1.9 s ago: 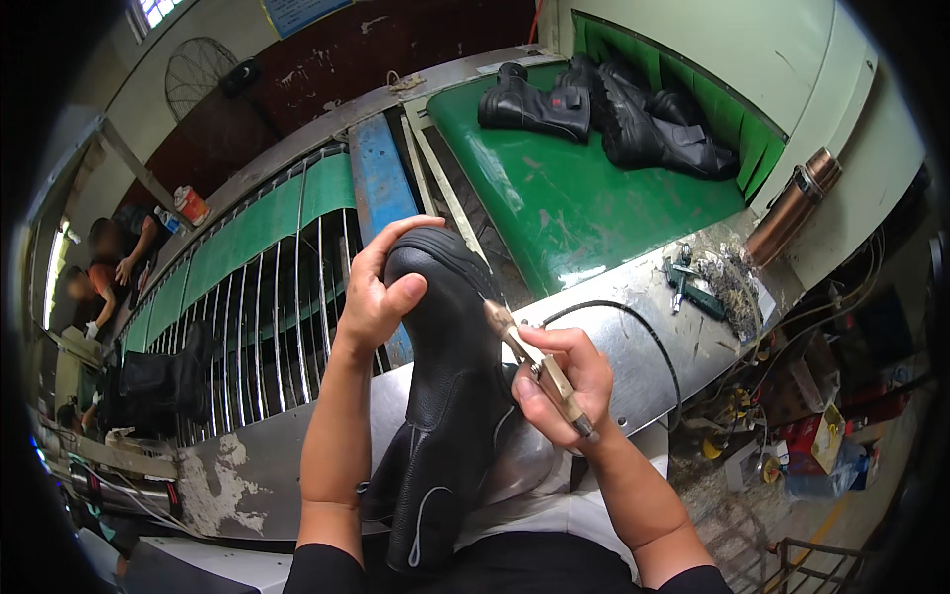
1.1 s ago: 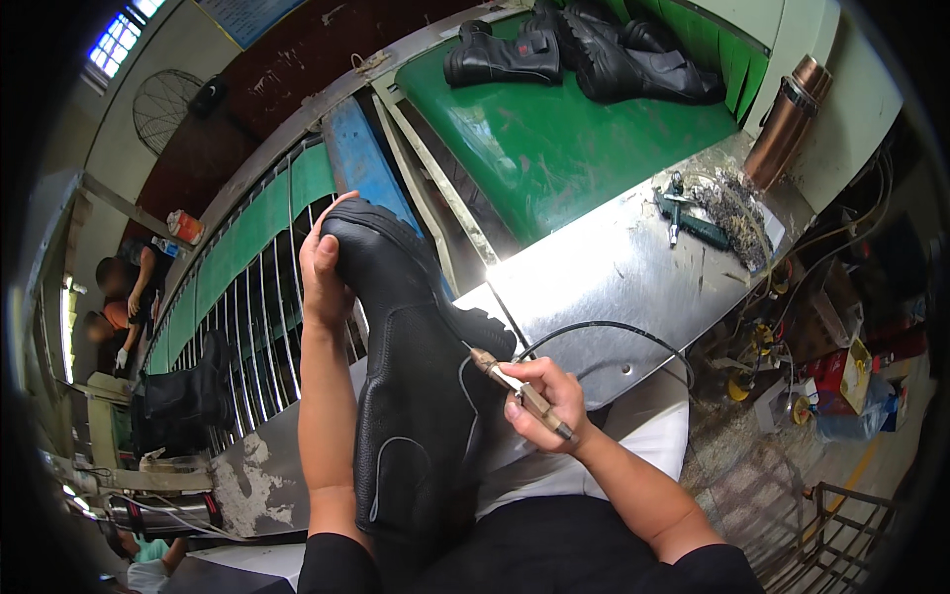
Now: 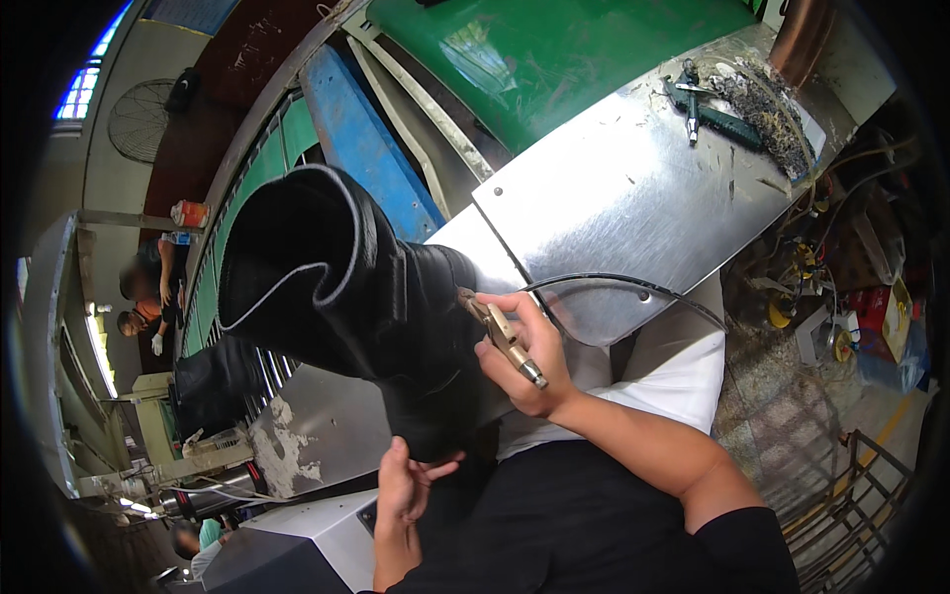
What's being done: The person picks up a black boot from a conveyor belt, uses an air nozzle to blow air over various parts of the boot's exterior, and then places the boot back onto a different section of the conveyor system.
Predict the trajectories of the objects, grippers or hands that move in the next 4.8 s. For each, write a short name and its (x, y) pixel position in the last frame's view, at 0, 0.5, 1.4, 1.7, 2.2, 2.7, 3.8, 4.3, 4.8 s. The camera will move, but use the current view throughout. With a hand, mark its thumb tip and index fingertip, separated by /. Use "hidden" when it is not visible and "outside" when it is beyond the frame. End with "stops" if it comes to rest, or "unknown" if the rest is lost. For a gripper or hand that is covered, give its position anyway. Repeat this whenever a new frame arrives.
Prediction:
brass air nozzle gun: (502, 336) (541, 359) (658, 412) (712, 402) (709, 343) (644, 326) (495, 219) (453, 173) (393, 230)
black leather boot: (371, 304) (389, 298) (444, 271) (479, 239) (497, 250) (481, 242) (399, 342) (363, 345) (350, 342)
left hand: (394, 434)/(431, 428) (453, 438)/(504, 428) (532, 411)/(592, 406) (602, 349)/(666, 353) (576, 415)/(586, 334) (365, 255)/(356, 215) (323, 379)/(337, 371) (307, 374)/(335, 366) (309, 369)/(336, 363)
right hand: (482, 350)/(480, 304) (523, 375)/(514, 325) (638, 424)/(632, 382) (690, 414)/(700, 359) (688, 343)/(702, 304) (622, 323)/(639, 285) (479, 275)/(462, 218) (445, 210)/(425, 161) (384, 268)/(385, 234)

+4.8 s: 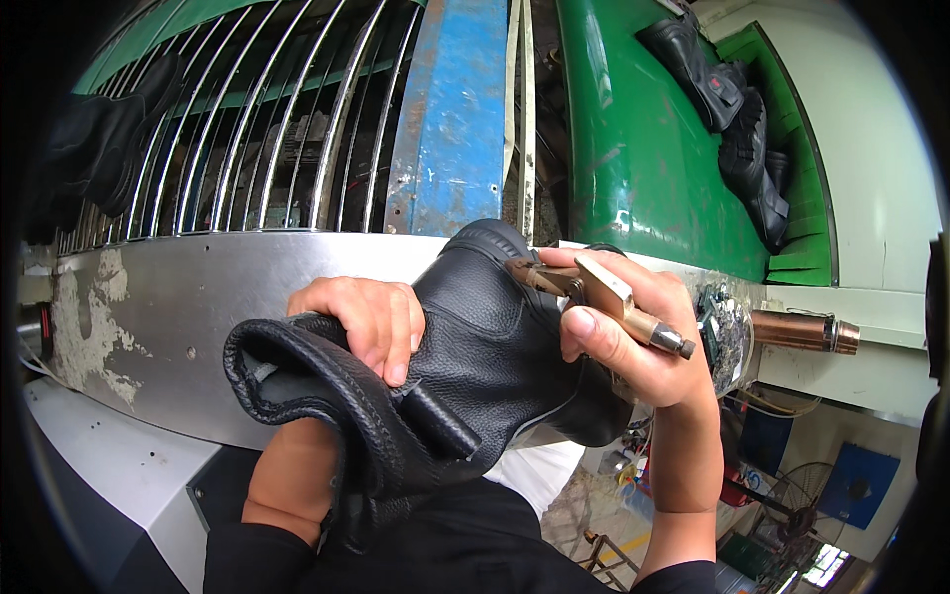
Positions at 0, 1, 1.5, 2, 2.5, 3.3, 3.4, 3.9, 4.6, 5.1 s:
brass air nozzle gun: (606, 297) (629, 320) (664, 388) (681, 436) (627, 435) (646, 453) (647, 451) (658, 413) (683, 390) (684, 391)
black leather boot: (445, 371) (455, 366) (458, 372) (496, 374) (507, 459) (723, 416) (719, 407) (673, 339) (691, 344) (790, 181)
left hand: (336, 373)/(357, 362) (330, 377)/(354, 363) (315, 378)/(350, 359) (354, 257)/(396, 250) (402, 555)/(391, 439) (699, 417)/(749, 399) (712, 424)/(766, 360) (644, 340)/(670, 298) (687, 356)/(697, 316) (764, 175)/(788, 158)
right hand: (564, 320)/(552, 260) (597, 346)/(573, 284) (644, 411)/(626, 358) (685, 455)/(678, 402) (602, 440)/(635, 396) (601, 458)/(667, 428) (604, 451)/(671, 430) (613, 430)/(671, 385) (665, 399)/(698, 356) (675, 383)/(699, 371)

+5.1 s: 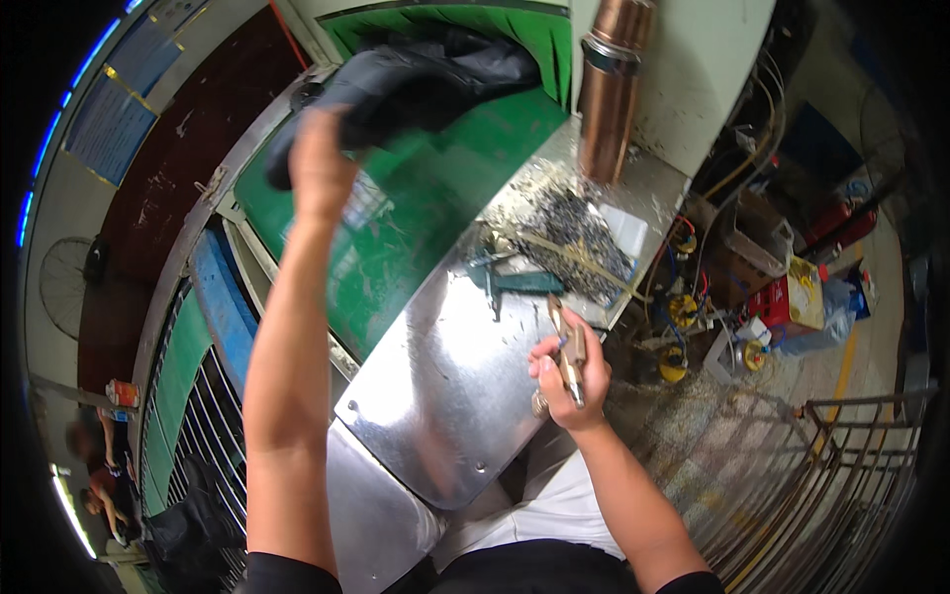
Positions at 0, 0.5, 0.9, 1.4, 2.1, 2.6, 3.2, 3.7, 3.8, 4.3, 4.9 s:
brass air nozzle gun: (568, 349) (581, 334) (581, 332) (595, 330) (585, 323) (572, 359) (246, 476) (326, 475) (338, 485) (382, 484) (357, 481)
black leather boot: (389, 92) (358, 153) stops
black leather boot: (190, 520) (190, 520) (196, 515) (288, 520) (287, 485) (249, 582) (260, 528) (266, 518) (267, 515) (296, 509) (261, 475)
left hand: (366, 141)/(344, 110) (152, 437)/(131, 434) (180, 518)/(175, 525) outside (347, 439)/(335, 430) (194, 555)/(158, 503) (179, 473)/(173, 402) (169, 447)/(182, 384) (169, 443)/(184, 383) (179, 430)/(204, 406) (255, 546)/(270, 534)
right hand: (544, 360)/(564, 312) (562, 340)/(583, 290) (570, 318)/(582, 276) (576, 313)/(586, 269) (573, 309)/(579, 267) (541, 358)/(548, 308) (251, 491)/(208, 449) (320, 486)/(296, 452) (335, 495)/(310, 463) (376, 497)/(355, 470) (344, 492)/(334, 466)

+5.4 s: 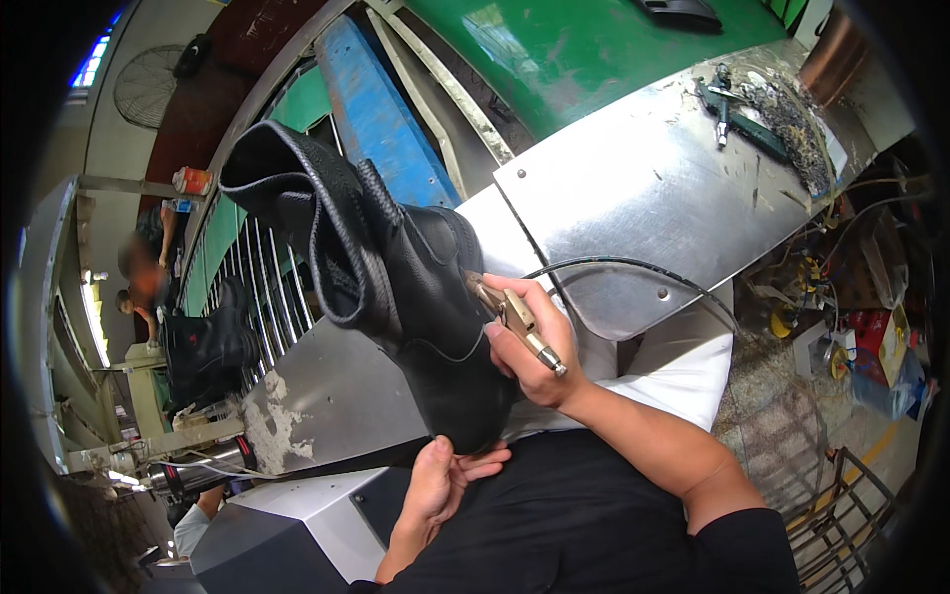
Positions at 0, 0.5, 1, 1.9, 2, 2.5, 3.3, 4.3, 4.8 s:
brass air nozzle gun: (517, 316) (561, 348) (640, 374) (668, 312) (670, 299) (637, 260) (720, 221) (738, 208) (732, 204)
black leather boot: (393, 282) (398, 279) (415, 254) (419, 221) (415, 215) (416, 235) (360, 77) outside outside
black leather boot: (208, 350) (208, 350) (208, 350) (208, 350) (208, 350) (208, 350) (208, 350) (219, 326) (226, 310)
left hand: (438, 433)/(483, 430) (453, 418)/(516, 413) (516, 382)/(589, 387) (432, 339)/(452, 307) (375, 322)/(391, 302) (338, 283)/(312, 256) outside (202, 320)/(192, 334) (214, 308)/(224, 315)
right hand: (493, 331)/(488, 287) (546, 360)/(531, 318) (621, 389)/(610, 348) (645, 307)/(654, 262) (645, 288)/(651, 245) (614, 257)/(620, 221) (703, 220)/(714, 182) (728, 209)/(736, 176) (719, 204)/(729, 169)

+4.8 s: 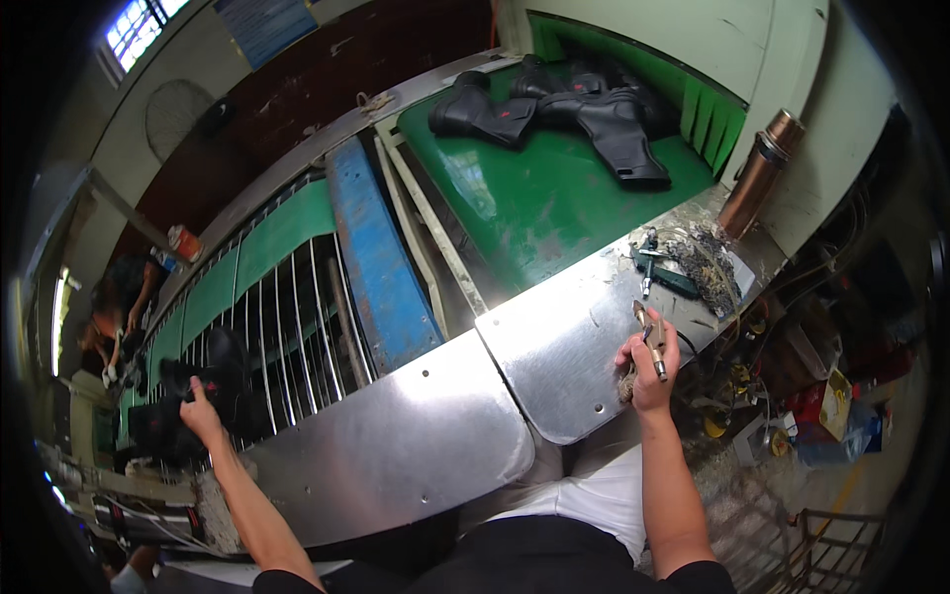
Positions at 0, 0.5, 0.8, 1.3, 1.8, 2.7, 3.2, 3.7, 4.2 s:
brass air nozzle gun: (652, 339) (655, 345) (657, 343) (651, 343) (577, 397) (490, 404) (512, 416) (470, 411) (494, 442)
black leather boot: (212, 386) (425, 463) (416, 434) (378, 453) (397, 407) (374, 381) (379, 416) (329, 370) (352, 394)
left hand: (197, 380)/(202, 390) (373, 572)/(365, 543) (487, 505)/(487, 448) (359, 481)/(266, 374) (338, 316)/(342, 241) (326, 244)/(351, 221) (294, 286)/(321, 285) (296, 459)/(316, 453) (420, 515)/(458, 518)
right hand: (641, 340)/(650, 312) (645, 347)/(652, 315) (643, 347)/(649, 315) (639, 347)/(647, 316) (560, 409)/(560, 365) (479, 410)/(472, 369) (503, 425)/(495, 391) (455, 416)/(455, 382) (481, 452)/(476, 416)

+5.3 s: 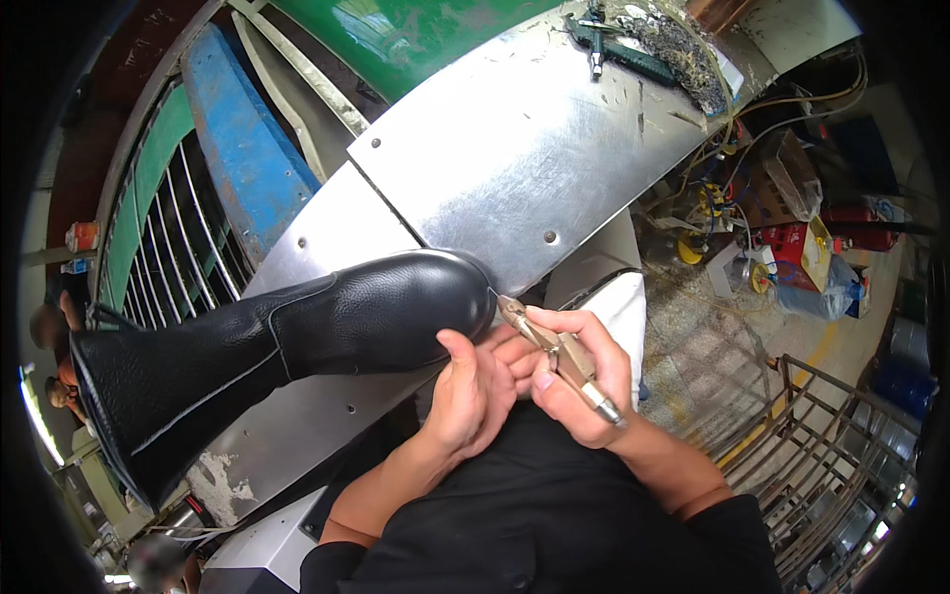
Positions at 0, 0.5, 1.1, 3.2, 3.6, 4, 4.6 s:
brass air nozzle gun: (566, 356) (544, 321) (491, 328) (599, 128) (601, 135) (614, 134) (618, 129)
black leather boot: (282, 349) (284, 361) (295, 384) outside stops
black leather boot: hidden hidden hidden hidden hidden (145, 369) (265, 406)
left hand: (441, 326)/(542, 320) (366, 466)/(364, 416) (280, 509)/(254, 453) (152, 295)/(128, 304) (149, 290)/(137, 286) (148, 420)/(137, 410) (230, 289)/(179, 266)
right hand: (539, 374)/(532, 315) (520, 333)/(513, 277) (476, 341)/(468, 282) (579, 131)/(588, 100) (575, 135)/(583, 104) (580, 134)/(587, 97) (601, 132)/(605, 93)

